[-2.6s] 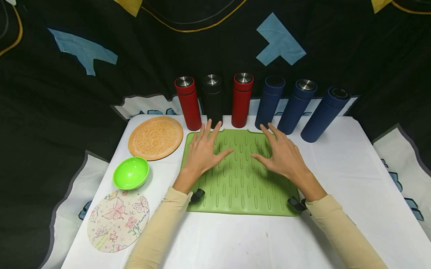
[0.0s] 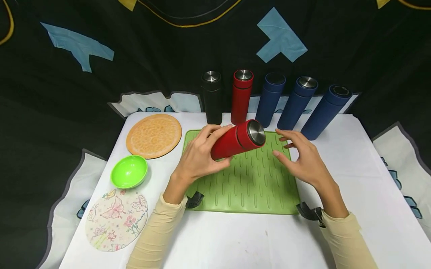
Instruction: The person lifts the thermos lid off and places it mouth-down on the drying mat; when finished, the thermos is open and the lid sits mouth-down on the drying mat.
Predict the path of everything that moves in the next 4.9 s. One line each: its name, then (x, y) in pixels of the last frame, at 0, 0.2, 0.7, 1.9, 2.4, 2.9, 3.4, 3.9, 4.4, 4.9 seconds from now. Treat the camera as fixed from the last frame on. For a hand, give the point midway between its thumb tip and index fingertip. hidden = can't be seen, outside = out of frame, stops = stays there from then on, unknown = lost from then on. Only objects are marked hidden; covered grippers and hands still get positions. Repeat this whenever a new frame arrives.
red thermos body: (227, 144) (231, 147) (232, 150) (229, 153) (228, 154) (229, 154) (230, 154) (230, 154) (229, 153) (223, 157)
red thermos lid with steel top: (251, 134) (258, 141) (260, 143) (257, 147) (257, 148) (257, 147) (258, 148) (258, 148) (258, 146) (253, 150)
left hand: (224, 142) (229, 145) (229, 148) (228, 152) (229, 152) (229, 153) (229, 154) (229, 153) (228, 152) (223, 158)
right hand: (270, 143) (262, 138) (252, 142) (252, 146) (252, 147) (252, 146) (250, 146) (251, 145) (251, 144) (250, 151)

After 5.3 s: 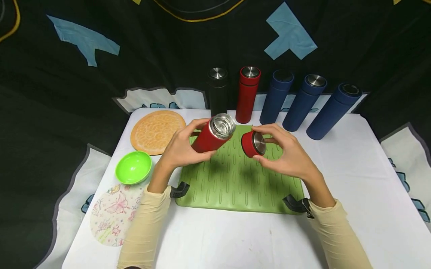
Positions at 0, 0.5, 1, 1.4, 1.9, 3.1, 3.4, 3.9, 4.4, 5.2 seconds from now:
red thermos body: (211, 136) (190, 107) (188, 97) stops
red thermos lid with steel top: (253, 144) (243, 143) (245, 139) stops
black thermos body: (218, 100) (218, 100) (218, 100) (218, 100) (218, 100) (218, 100) (217, 101) (218, 103) (223, 115) (233, 158)
black thermos lid with steel top: (218, 75) (218, 75) (218, 75) (218, 75) (218, 75) (218, 75) (218, 75) (219, 79) (238, 95) (263, 151)
left hand: (209, 136) (186, 104) (183, 93) (185, 93) (184, 95) (206, 102) (210, 97) (212, 97) (220, 113) (231, 157)
right hand: (249, 143) (235, 143) (237, 138) (234, 138) (234, 138) (257, 129) (261, 131) (261, 137) (260, 137) (256, 149)

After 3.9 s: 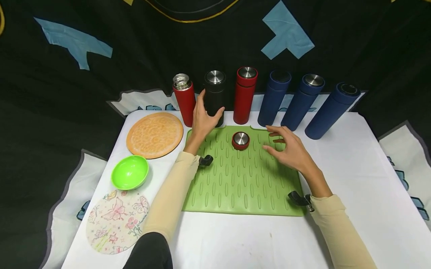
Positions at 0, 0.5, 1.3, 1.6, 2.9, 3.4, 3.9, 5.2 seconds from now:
black thermos body: (215, 105) (220, 118) (230, 162) (230, 165) (233, 170) (233, 171) (230, 169) (215, 105)
black thermos lid with steel top: (215, 80) (235, 97) (261, 154) (262, 159) (264, 163) (265, 165) (262, 163) (263, 141)
left hand: (209, 98) (217, 115) (229, 160) (229, 164) (232, 168) (232, 169) (228, 166) (210, 103)
right hand: (259, 138) (258, 139) (255, 152) (257, 159) (255, 164) (254, 166) (255, 164) (253, 140)

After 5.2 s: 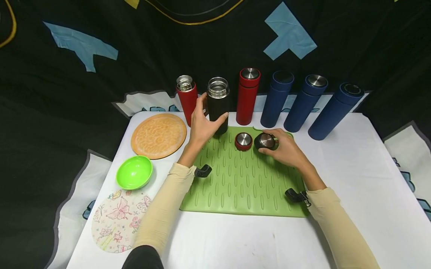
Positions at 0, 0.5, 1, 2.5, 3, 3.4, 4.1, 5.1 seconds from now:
red thermos body: (246, 104) (246, 104) (246, 104) (246, 104) (248, 100) (251, 101) (234, 142) (242, 180)
red thermos lid with steel top: (250, 76) (250, 76) (250, 76) (250, 76) (251, 76) (257, 81) (255, 128) (276, 173)
left hand: (213, 104) (214, 98) (213, 98) (236, 106) (239, 97) (242, 100) (232, 140) (240, 177)
right hand: (256, 141) (254, 144) (277, 142) (286, 155) (286, 155) (286, 155) (284, 149) (268, 169)

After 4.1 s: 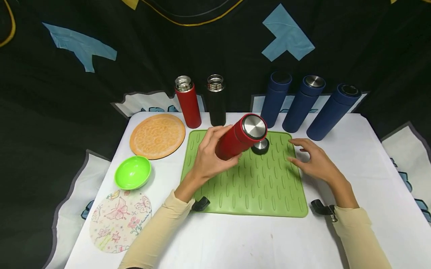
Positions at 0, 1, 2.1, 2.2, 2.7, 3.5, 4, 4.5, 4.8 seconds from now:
red thermos body: (232, 143) (240, 180) (235, 184) (235, 183) (234, 185) (234, 184) (233, 182) (230, 176) (223, 160)
red thermos lid with steel top: (252, 129) (272, 172) (266, 180) (266, 179) (265, 181) (267, 178) (266, 176) (267, 170) (267, 162)
left hand: (230, 141) (238, 177) (233, 182) (232, 182) (231, 183) (232, 183) (230, 182) (225, 176) (216, 162)
right hand: (282, 149) (266, 169) (263, 179) (262, 179) (261, 180) (259, 179) (260, 178) (261, 170) (261, 162)

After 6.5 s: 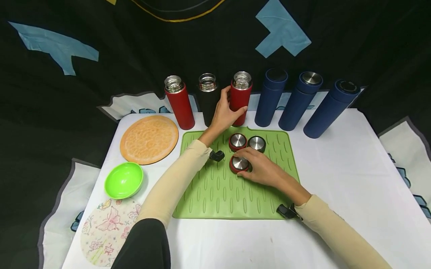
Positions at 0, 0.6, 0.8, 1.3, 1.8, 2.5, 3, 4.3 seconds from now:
blue thermos with dark top: (271, 98) (271, 98) (271, 98) (271, 98) (272, 96) (272, 95) (256, 113) (245, 176)
left hand: (233, 97) (232, 97) (230, 96) (255, 106) (262, 97) (263, 94) (247, 113) (233, 177)
right hand: (231, 164) (231, 165) (238, 164) (278, 156) (288, 162) (287, 164) (287, 164) (250, 169)

